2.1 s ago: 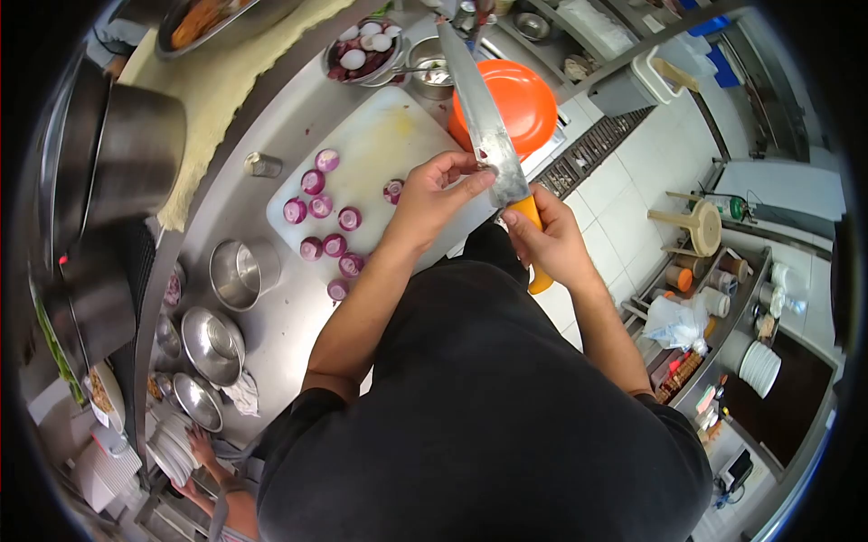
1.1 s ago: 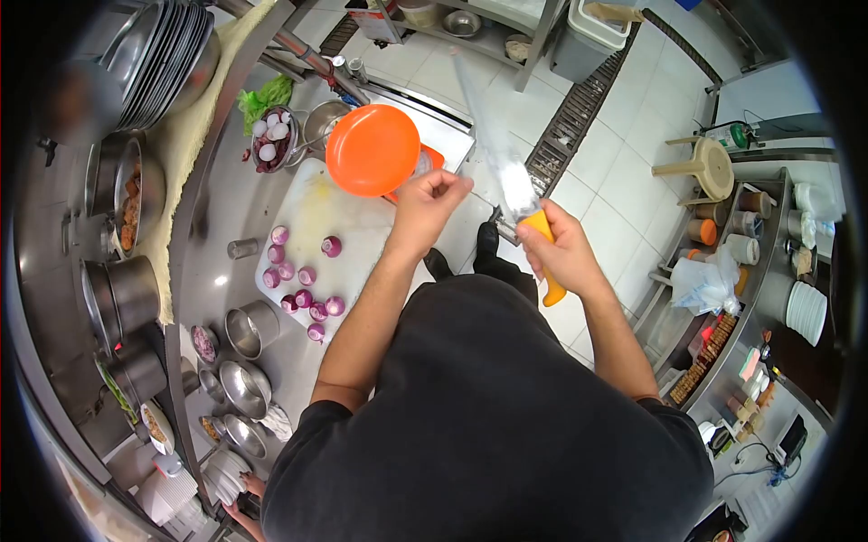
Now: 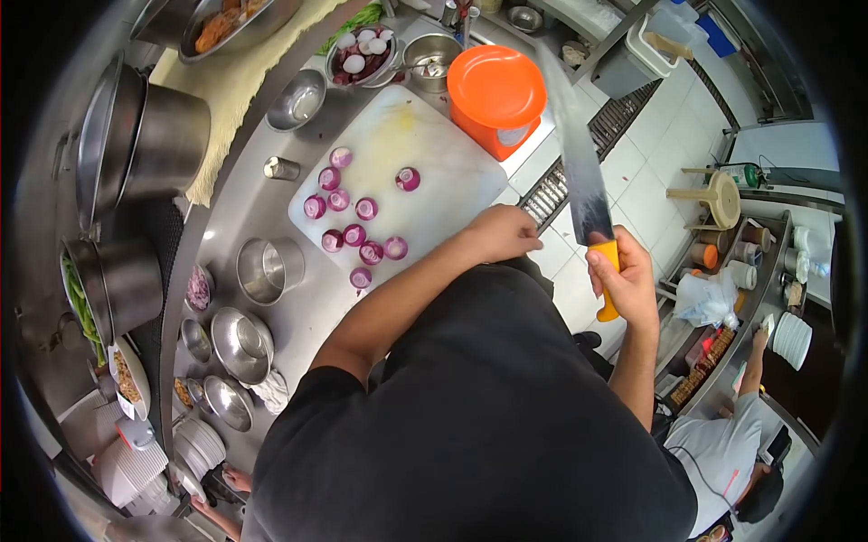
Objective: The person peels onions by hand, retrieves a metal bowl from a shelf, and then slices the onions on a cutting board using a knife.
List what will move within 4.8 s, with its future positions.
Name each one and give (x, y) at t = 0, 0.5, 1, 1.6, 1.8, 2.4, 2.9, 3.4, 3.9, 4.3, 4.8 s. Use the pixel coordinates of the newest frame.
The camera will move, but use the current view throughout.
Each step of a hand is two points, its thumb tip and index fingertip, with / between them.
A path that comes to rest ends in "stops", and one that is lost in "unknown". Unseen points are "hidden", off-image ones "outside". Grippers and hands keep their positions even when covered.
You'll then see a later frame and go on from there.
large knife with yellow handle: (586, 190) (475, 193) (424, 191) (408, 180) (406, 173) (412, 182) (399, 175) (402, 180) (400, 180) (395, 177) (394, 175)
peeled red onion: (407, 179) (407, 179) (406, 180) (409, 177) (410, 177) (415, 191) stops
left hand: (525, 245)/(541, 214) (407, 201)/(395, 182) (409, 191)/(395, 178) (408, 193)/(395, 178) (412, 193)/(396, 174) (411, 205)/(406, 185) (411, 206)/(404, 189) stops
right hand: (585, 252)/(590, 247) (493, 238)/(505, 228) (457, 228)/(471, 218) (439, 218)/(452, 207) (437, 212)/(451, 200) (442, 219)/(458, 209) (433, 216)/(448, 203) stops

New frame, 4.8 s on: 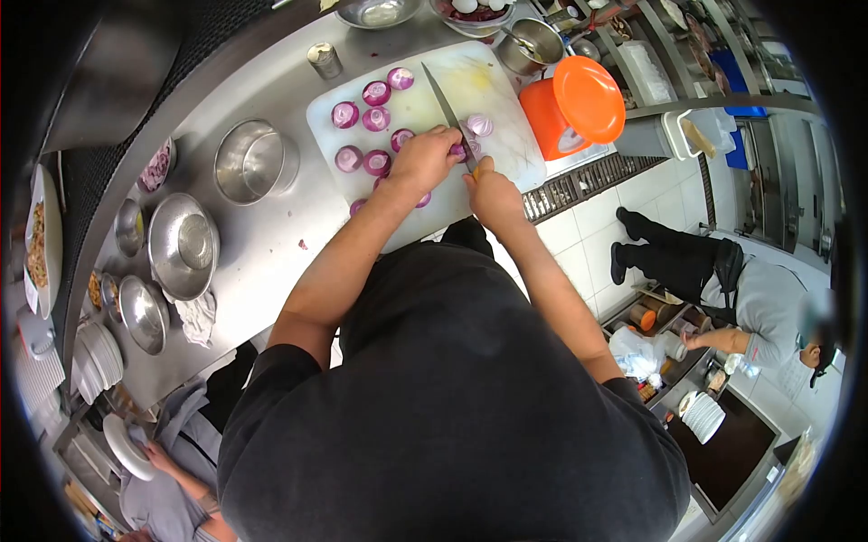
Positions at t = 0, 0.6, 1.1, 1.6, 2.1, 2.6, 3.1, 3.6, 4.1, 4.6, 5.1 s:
large knife with yellow handle: (453, 122) (463, 128) (457, 125) (457, 126) (463, 130) (463, 133) (454, 124) (463, 165) (470, 167) (478, 135) (464, 125)
peeled red onion: (458, 152) (467, 150) (464, 152) (462, 152) (462, 151) (460, 151) (458, 149) (472, 129) (486, 108) (461, 151) (463, 150)
left hand: (453, 158)/(454, 144) (468, 161)/(459, 134) (459, 161)/(457, 144) (460, 158)/(455, 147) (460, 158)/(456, 147) (458, 158)/(453, 147) (458, 158)/(453, 146) (475, 120)/(472, 102) (492, 120)/(483, 96) (460, 162)/(463, 142) (457, 158)/(460, 140)
right hand: (466, 180)/(485, 177) (477, 179)/(495, 174) (475, 183)/(491, 177) (475, 180)/(491, 175) (479, 184)/(495, 177) (481, 185)/(498, 178) (469, 181)/(486, 175) (472, 202)/(489, 198) (481, 199)/(499, 195) (491, 186)/(507, 182) (481, 180)/(497, 174)

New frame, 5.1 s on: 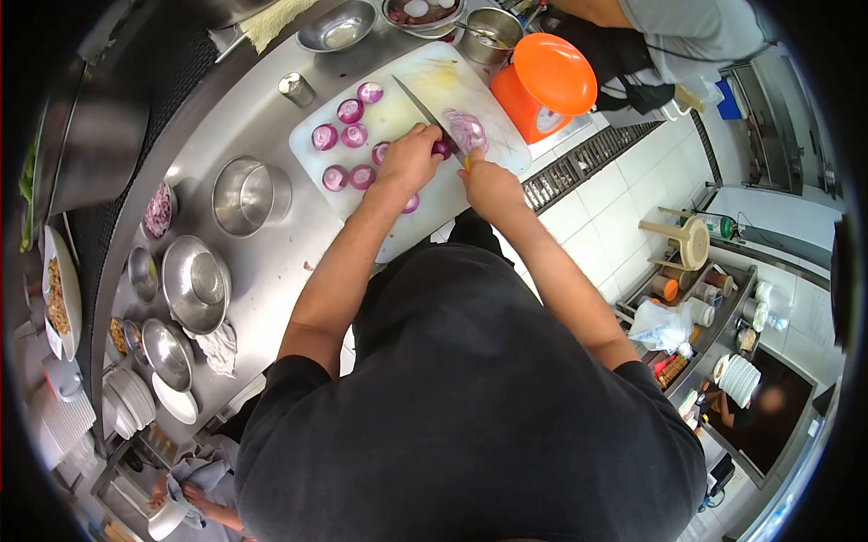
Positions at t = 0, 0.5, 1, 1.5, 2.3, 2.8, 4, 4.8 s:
large knife with yellow handle: (437, 125) (435, 123) (435, 128) (429, 124) (439, 118) (443, 128) (443, 134) (434, 148)
peeled red onion: (441, 149) (440, 148) (438, 149) (438, 148) (446, 150) (447, 150) (445, 150) (467, 134)
peeled red onion: (370, 92) (370, 92) (370, 92) (370, 92) (370, 92) (370, 92) (370, 92) (408, 119)
left hand: (437, 158)/(436, 140) (435, 154)/(435, 138) (433, 158)/(431, 142) (434, 159)/(433, 144) (447, 158)/(441, 138) (445, 154)/(441, 142) (445, 156)/(439, 145) (393, 104)/(384, 83)
right hand: (464, 175)/(478, 166) (461, 169)/(475, 159) (459, 177)/(473, 166) (454, 178)/(470, 168) (465, 168)/(480, 157) (467, 172)/(482, 161) (468, 181)/(482, 171) (458, 192)/(475, 185)

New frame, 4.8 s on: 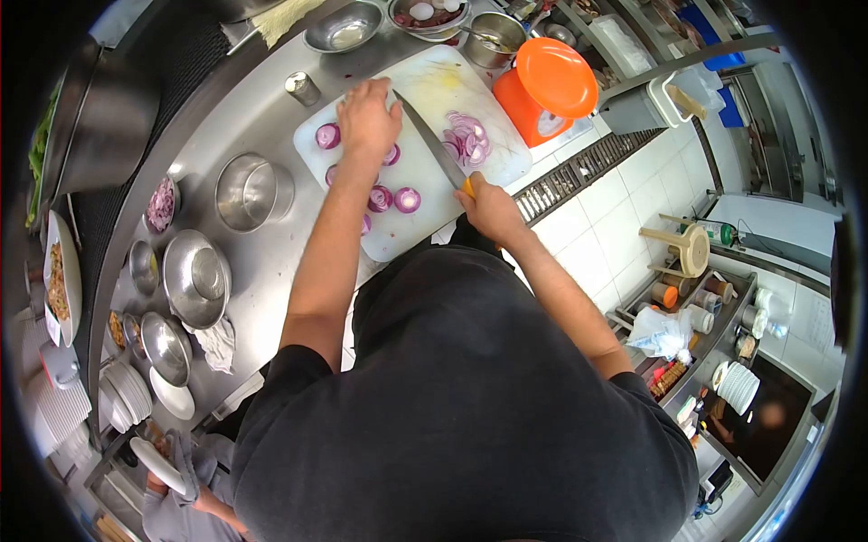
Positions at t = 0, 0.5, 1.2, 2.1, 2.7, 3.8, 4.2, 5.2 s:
large knife with yellow handle: (437, 149) (461, 137) (443, 138) (437, 133) (435, 135) (434, 133) (433, 132) (434, 125)
peeled red onion: (412, 120) (436, 139) (433, 146) (436, 156) (436, 154) stops
left hand: (397, 104)/(389, 84) (430, 149)/(435, 126) (440, 153)/(432, 138) (436, 168)/(430, 143) (434, 164)/(428, 148) unknown
right hand: (459, 192)/(476, 187) (478, 185)/(496, 180) (466, 187)/(483, 177) (465, 181)/(480, 170) (460, 182)/(475, 172) (458, 178)/(473, 167) (458, 179)/(472, 169) (458, 170)/(472, 161)

